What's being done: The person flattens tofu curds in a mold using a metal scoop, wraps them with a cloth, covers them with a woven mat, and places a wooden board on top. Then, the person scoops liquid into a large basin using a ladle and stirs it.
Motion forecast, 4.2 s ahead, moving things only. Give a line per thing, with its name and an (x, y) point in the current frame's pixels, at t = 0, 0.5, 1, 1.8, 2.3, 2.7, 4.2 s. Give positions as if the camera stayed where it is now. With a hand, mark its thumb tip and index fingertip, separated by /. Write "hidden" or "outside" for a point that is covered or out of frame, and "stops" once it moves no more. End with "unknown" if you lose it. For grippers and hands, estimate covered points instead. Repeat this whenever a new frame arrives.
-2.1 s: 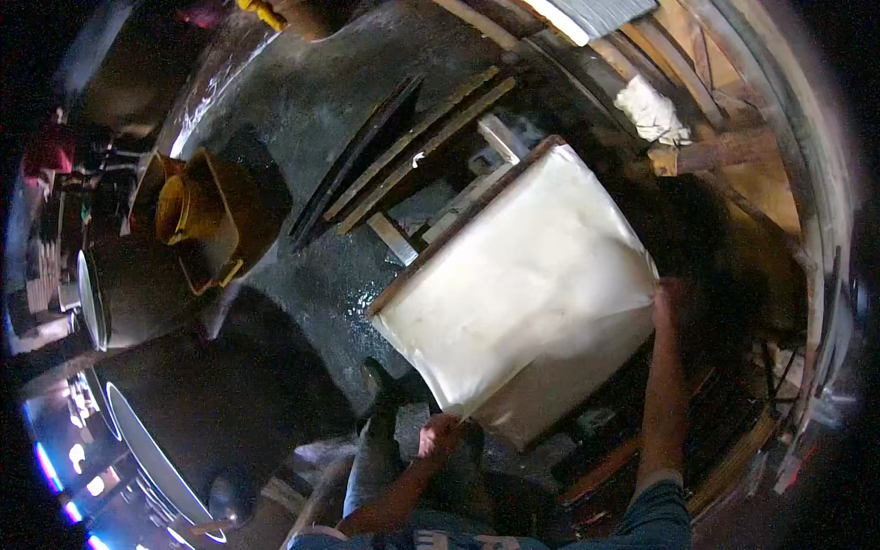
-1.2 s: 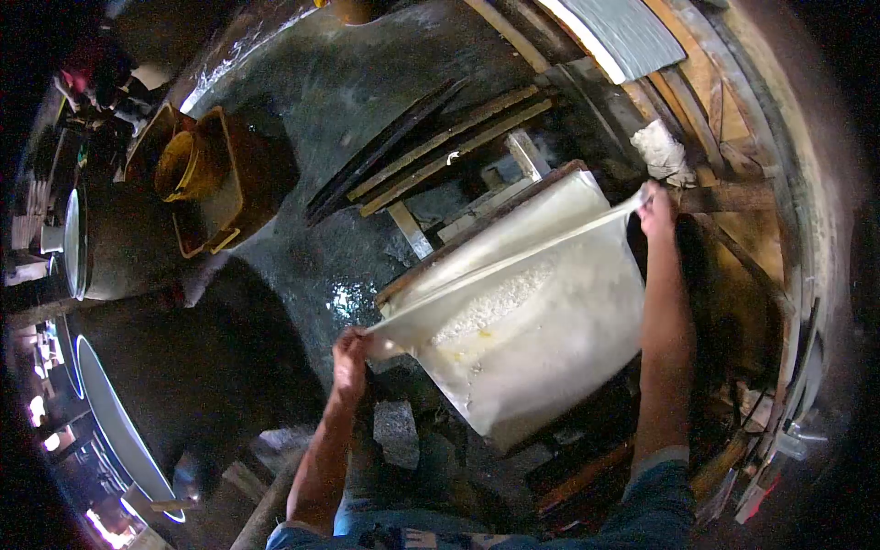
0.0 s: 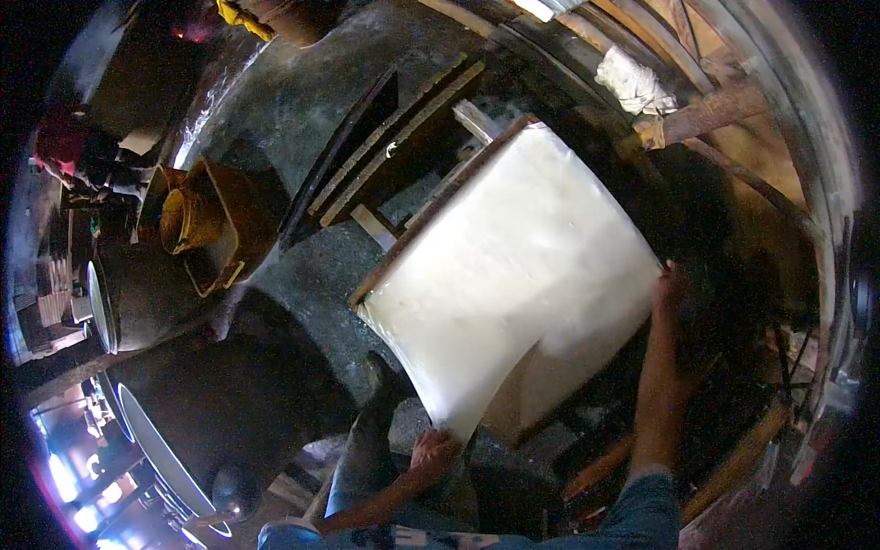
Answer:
white cloth: (509, 275) (534, 291) (521, 287) (524, 281) (547, 296) (561, 304) (345, 227)
woven bamboo mat: (330, 155) (330, 155) (330, 155) (330, 155) (330, 155) (330, 155) (308, 164)
left hand: (457, 451)/(457, 445) (456, 460)/(459, 451) (458, 423)/(462, 415) (510, 366)/(525, 344) (578, 368)/(599, 352) (544, 298)/(564, 279) (233, 308)/(236, 306)
right hand: (661, 262)/(666, 263) (490, 382)/(477, 389) (588, 381)/(587, 378) (587, 385)/(589, 385) (591, 390)/(594, 386) (594, 390)/(598, 386) (257, 216)/(264, 227)

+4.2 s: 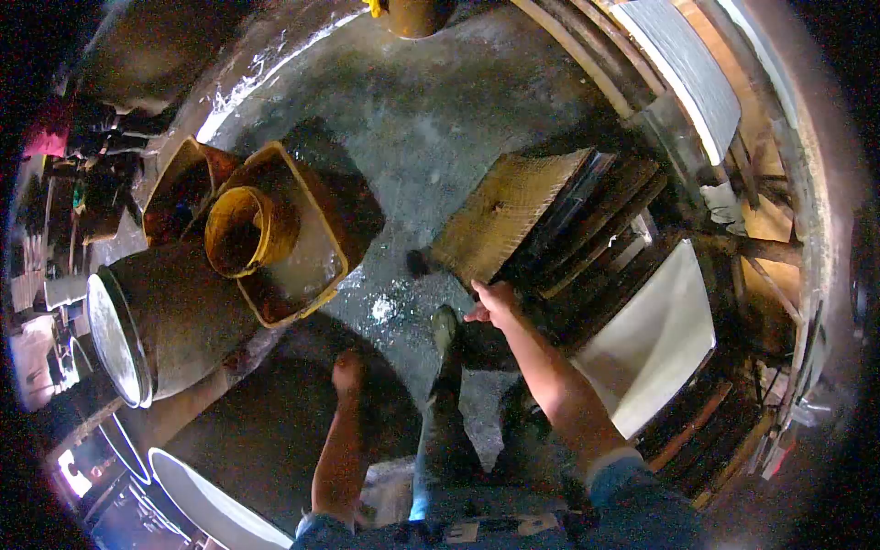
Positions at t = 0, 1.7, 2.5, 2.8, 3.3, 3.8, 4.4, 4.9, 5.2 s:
white cloth: (653, 337) (653, 337) (577, 406) (562, 406) (593, 443) (628, 373) (628, 373) (644, 367) (653, 366)
woven bamboo mat: (506, 217) (681, 386) (718, 346) stops
left hand: (360, 358)/(358, 353) (595, 366)/(596, 353) (540, 375)/(533, 365) (547, 392)/(540, 386) (612, 415)/(606, 409) (666, 318)/(662, 308) (666, 274)/(661, 267) (688, 264)/(684, 253) (703, 264)/(698, 256)
right hand: (477, 279)/(477, 289) (638, 435)/(642, 428) (598, 439)/(595, 430) (579, 425)/(578, 418) (631, 466)/(629, 456) (690, 406)/(686, 401) (685, 380)/(686, 378) (699, 313)/(702, 311) (699, 303)/(701, 301)

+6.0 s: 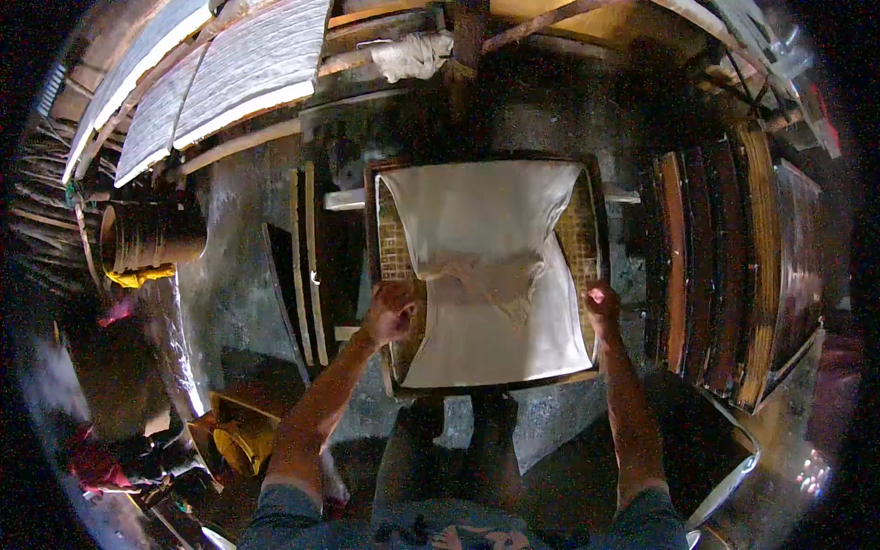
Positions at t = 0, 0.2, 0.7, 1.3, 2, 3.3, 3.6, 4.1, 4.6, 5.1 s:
white cloth: (487, 272) (488, 276) (499, 277) (500, 272) (492, 277) (474, 256) stops
dark wooden board: (283, 296) (283, 296) (283, 296) (283, 296) (283, 296) (283, 296) (283, 296) (284, 318) (292, 344) (292, 327)
left hand: (409, 310)/(416, 302) (451, 288)/(454, 279) (457, 337)/(454, 322) (390, 296)/(390, 285) (410, 342)/(411, 333) (373, 370)/(384, 358) (353, 373)/(365, 363) (279, 382)/(289, 372) (300, 416)/(308, 411) (277, 414)/(280, 410)
right hand: (582, 295)/(586, 288) (538, 286)/(542, 277) (541, 279)/(543, 273) (603, 264)/(614, 255) (585, 309)/(586, 301) (590, 362)/(592, 357) (498, 325)/(502, 315) (277, 301)/(281, 290) (246, 308)/(267, 300) (341, 357)/(352, 323)

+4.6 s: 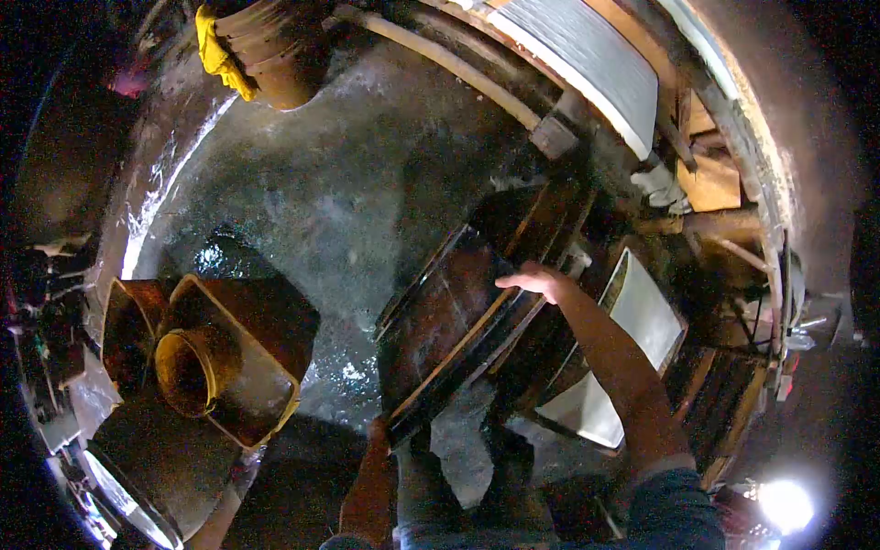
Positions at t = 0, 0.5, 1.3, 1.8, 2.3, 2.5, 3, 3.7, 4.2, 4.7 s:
dark wooden board: (451, 327) (531, 330) (637, 377) (644, 372) (631, 374) (633, 379) (622, 365) (618, 357) (627, 351) (631, 347)
left hand: (392, 405)/(400, 402) (402, 403)/(400, 398) (590, 399)/(571, 396) (600, 391)/(581, 385) (568, 404)/(562, 394) (567, 403)/(557, 391) (544, 393)/(536, 388) (573, 289)/(549, 293) (575, 296)/(569, 280) (591, 294)/(563, 303)
right hand: (502, 276)/(509, 280) (613, 389)/(616, 365) (640, 454)/(638, 444) (645, 442)/(643, 433) (635, 436)/(637, 428) (638, 439)/(638, 431) (627, 434)/(625, 426) (655, 382)/(651, 378) stops

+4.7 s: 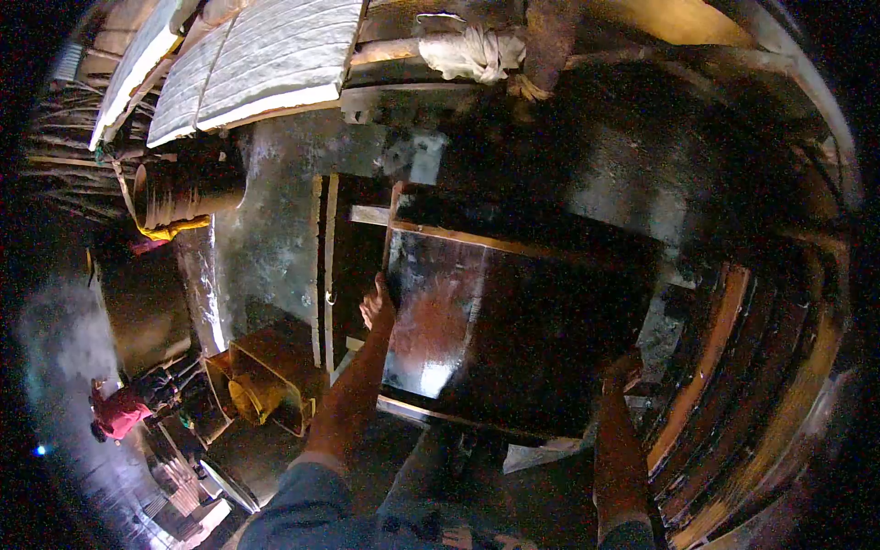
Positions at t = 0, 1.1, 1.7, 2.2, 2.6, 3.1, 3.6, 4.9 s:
metal ladle with wooden handle: hidden hidden hidden hidden outside outside outside (174, 503)
left hand: (386, 279)/(379, 293) (382, 286)/(376, 287) (394, 284)/(389, 275) (390, 471)/(391, 466) (368, 521)/(368, 516) outside outside outside
right hand: (632, 342)/(632, 343) (634, 348)/(632, 352) (638, 350)/(635, 350) (572, 506)/(567, 507) (534, 399)/(522, 399) (275, 473)/(275, 465) (265, 490)/(268, 486) (201, 513)/(203, 510)

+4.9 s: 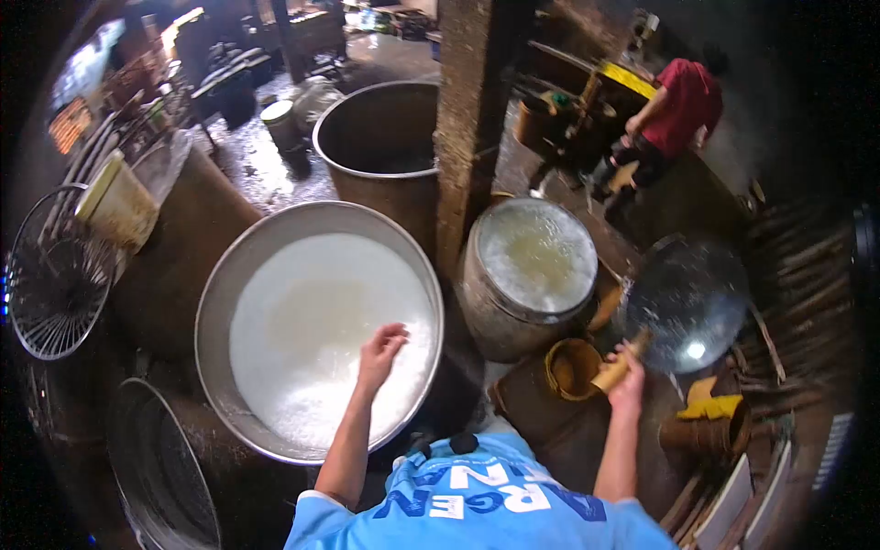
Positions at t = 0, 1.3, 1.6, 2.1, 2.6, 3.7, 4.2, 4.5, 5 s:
metal ladle with wooden handle: (682, 305) (532, 245) (530, 239) (407, 274) (321, 351) (549, 215) (525, 247) (531, 244) (513, 236)
left hand: (400, 339)/(402, 329) (419, 490)/(421, 491) (439, 504)/(444, 503) (358, 504)/(359, 500) outside (393, 470)/(394, 468) (414, 483)/(415, 482) (420, 490)/(421, 490) (431, 494)/(436, 493)
right hand: (626, 350)/(622, 345) (546, 288)/(550, 290) (564, 283)/(566, 282) (453, 321)/(455, 317) (353, 392)/(354, 390) (571, 252)/(576, 253) (537, 289)/(539, 289) (552, 288)/(555, 288) (555, 279)/(558, 278)

